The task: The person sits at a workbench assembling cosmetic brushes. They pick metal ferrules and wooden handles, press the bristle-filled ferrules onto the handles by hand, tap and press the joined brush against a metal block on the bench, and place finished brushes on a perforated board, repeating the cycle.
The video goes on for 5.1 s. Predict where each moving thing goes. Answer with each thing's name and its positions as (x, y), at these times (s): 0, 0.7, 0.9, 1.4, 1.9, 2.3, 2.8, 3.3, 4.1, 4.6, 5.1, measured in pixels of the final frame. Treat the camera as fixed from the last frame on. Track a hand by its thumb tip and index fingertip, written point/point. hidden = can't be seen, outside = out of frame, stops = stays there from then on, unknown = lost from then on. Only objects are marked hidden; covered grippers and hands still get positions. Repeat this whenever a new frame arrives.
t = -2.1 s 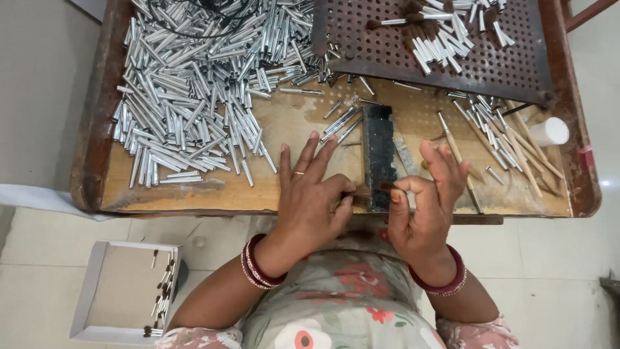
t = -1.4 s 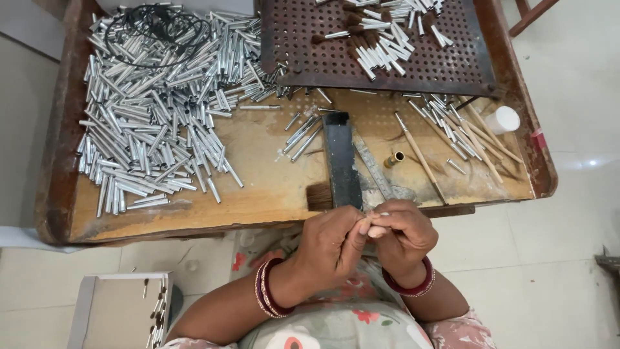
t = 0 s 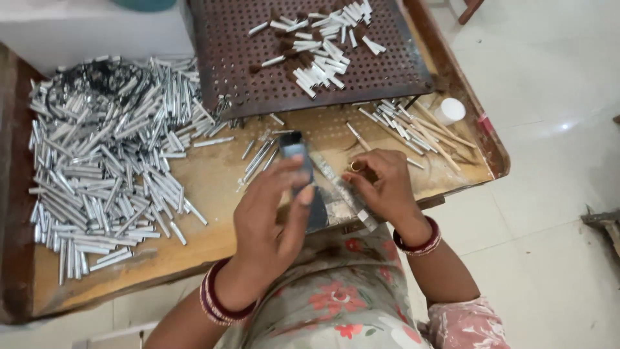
small brass cup mould: (356, 167) (356, 170) (353, 170) (348, 174) (340, 175) stops
brown bristle tuft: (356, 165) (354, 168) (351, 168) (348, 173) (346, 167) (356, 164) (348, 219) (332, 224) (360, 213) (340, 234) (341, 240)
left hand: (305, 192)/(297, 177) (248, 200)/(244, 195) (250, 199)/(243, 193) (253, 207)/(244, 200) (254, 206)/(244, 200) (272, 215)/(260, 204) (337, 224)/(336, 222) (324, 225)/(328, 232) (176, 151)/(175, 145) (302, 246)/(312, 225) (320, 247)/(320, 237)
right hand: (343, 176)/(354, 163) (346, 174)/(352, 163) (341, 179)/(350, 168) (335, 179)/(347, 170) (337, 177)/(347, 165) (344, 171)/(352, 172) (366, 216)/(360, 210) (329, 228)/(337, 219) (367, 208)/(371, 203) (355, 228)/(352, 225) (352, 238)/(350, 231)

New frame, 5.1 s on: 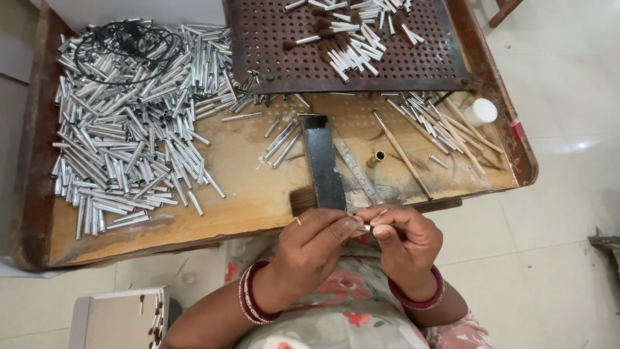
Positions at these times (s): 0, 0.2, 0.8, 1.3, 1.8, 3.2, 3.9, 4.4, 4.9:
brown bristle tuft: (371, 227) (370, 225) hidden hidden hidden hidden hidden (358, 235) (395, 229)
silver metal ferrule: (362, 228) (363, 227) (352, 226) (356, 224) (309, 200) (358, 239) (360, 247) (366, 244) (406, 241)
left hand: (349, 231)/(353, 220) (344, 232)/(353, 219) (342, 229)/(341, 222) (340, 227)/(346, 219) (315, 205)/(311, 196) (354, 242)/(352, 229) (337, 231)/(346, 233) (369, 255)/(367, 245) (374, 262)/(355, 255)
right hand: (382, 226)/(378, 220) (371, 224)/(382, 219) (367, 234)/(373, 216) (367, 274)/(366, 209) (412, 159)/(420, 157) (356, 242)/(365, 229) (357, 253)/(365, 239) (367, 254)/(385, 246) (413, 247)/(408, 238)

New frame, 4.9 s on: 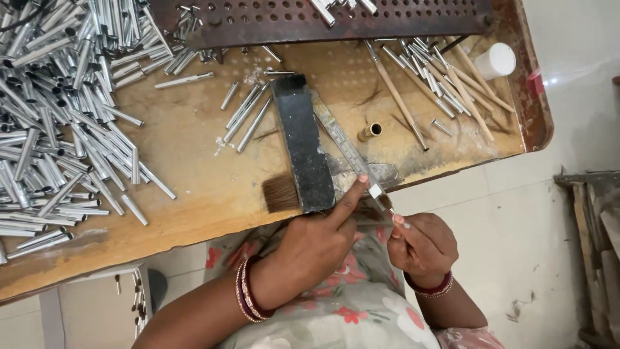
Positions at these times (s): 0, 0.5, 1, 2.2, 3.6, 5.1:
small ruler with white tape: (349, 153) (349, 152) (353, 167) stops
brown bristle tuft: (385, 203) (383, 202) (336, 215) hidden hidden hidden
silver metal ferrule: (396, 216) (394, 216) (341, 223) hidden hidden hidden
brown bristle tuft: hidden hidden hidden (281, 184) (336, 223) (381, 127)
left hand: (360, 239)/(339, 232) (364, 232)/(350, 222) (341, 235)/(345, 228) (255, 200)/(244, 167) (331, 233)/(328, 236) (366, 247)/(365, 192)
right hand: (404, 222)/(399, 214) (399, 222)/(398, 217) (350, 237)/(351, 223) (289, 185)/(297, 183) (343, 225)/(351, 214) (394, 122)/(393, 119)

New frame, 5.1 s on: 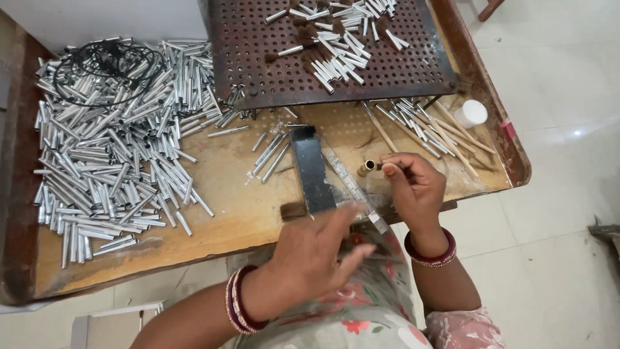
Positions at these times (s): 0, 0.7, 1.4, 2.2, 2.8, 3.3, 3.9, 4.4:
small brass cup mould: (366, 168) (366, 168) (373, 163) (368, 173) (365, 172) (352, 176) stops
small ruler with white tape: (354, 190) (354, 190) (353, 189) (345, 200) stops
brown bristle tuft: (380, 167) (373, 160) (374, 162) (365, 172) (368, 168) (362, 169) (368, 214) (357, 221)
left hand: (369, 261)/(365, 214) (353, 176)/(369, 122) (370, 247)/(372, 229) (350, 250)/(325, 246) (273, 197)/(267, 192) (279, 199)/(269, 194) (348, 215)/(353, 203) (353, 225)/(354, 231)
right hand: (389, 162)/(389, 160) (368, 192)/(380, 144) (358, 173)/(366, 160) (350, 185)/(365, 172) (347, 181)/(363, 171) (360, 168)/(368, 165) (391, 212)/(387, 205) (358, 234)/(365, 214)

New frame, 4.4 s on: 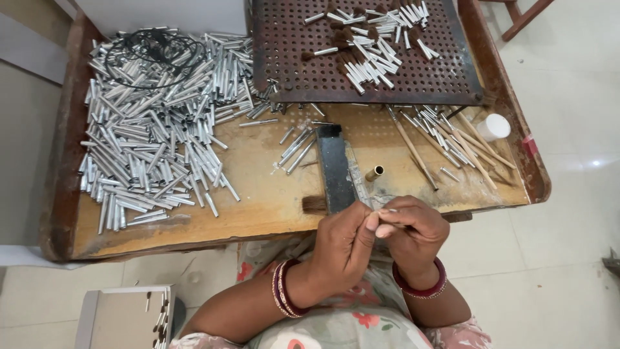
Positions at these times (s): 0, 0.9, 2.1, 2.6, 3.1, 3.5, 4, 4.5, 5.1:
metal-tipped wooden stick: (413, 149) (413, 149) (413, 149) (413, 149) (413, 149) (411, 131) (367, 215) (396, 166) (405, 156)
brown bristle tuft: (378, 215) (396, 217) (375, 239) hidden hidden hidden hidden hidden hidden
silver metal ferrule: hidden hidden (369, 238) (364, 235) (356, 237) (317, 197) (310, 193) (320, 204) (368, 244)
left hand: (376, 217)/(375, 224) (277, 161)/(282, 150) (353, 240)/(360, 229) (357, 238)/(352, 230) (358, 243)/(354, 234) (314, 199)/(314, 193) (306, 195)/(309, 188) (321, 208)/(319, 203) (351, 236)/(354, 231)
right hand: (378, 229)/(386, 211) (409, 212)/(408, 208) (370, 244)/(381, 230) (396, 284)/(411, 219) (371, 245)/(370, 232) (417, 142)/(428, 137) (394, 221)/(402, 218) (411, 187)/(414, 181) (365, 252)/(370, 235)

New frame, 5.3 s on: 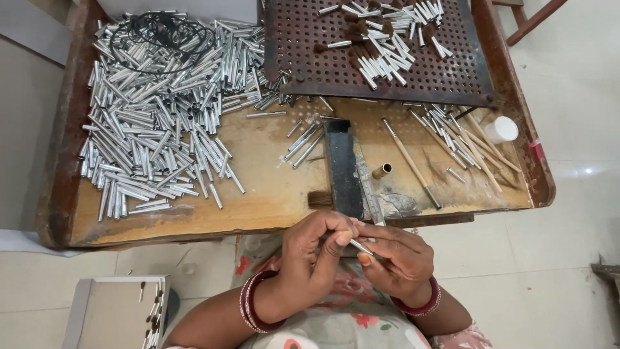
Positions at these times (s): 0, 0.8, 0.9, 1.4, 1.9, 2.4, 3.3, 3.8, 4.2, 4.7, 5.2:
small ruler with white tape: (369, 192) (369, 192) (369, 192) (369, 192) (374, 194) (373, 196) (360, 172) stops
brown bristle tuft: hidden (355, 226) (356, 231) (382, 235) (402, 240) (401, 241) hidden hidden hidden hidden hidden
silver metal ferrule: (361, 247) (360, 236) (360, 238) (385, 244) (411, 253) (409, 252) hidden hidden hidden hidden hidden
brown bristle tuft: hidden hidden hidden hidden hidden hidden (318, 199) (318, 199) (312, 207) (330, 224) (350, 239)
left hand: (345, 231)/(347, 235) (362, 244)/(357, 242) (359, 247)/(356, 244) (375, 258)/(372, 238) (362, 263)/(367, 249) (359, 257)/(357, 254) (312, 206)/(312, 176) (319, 210)/(310, 158) (270, 206)/(252, 179) (329, 217)/(323, 225) (343, 233)/(338, 238)
right hand: (359, 254)/(366, 241) (354, 245)/(362, 241) (350, 256)/(360, 247) (384, 252)/(398, 245) (417, 257)/(415, 252) (416, 259)/(412, 249) (371, 193)/(375, 169) (332, 209)/(334, 196) (321, 209)/(324, 206) (345, 218)/(353, 223) (367, 234)/(364, 230)

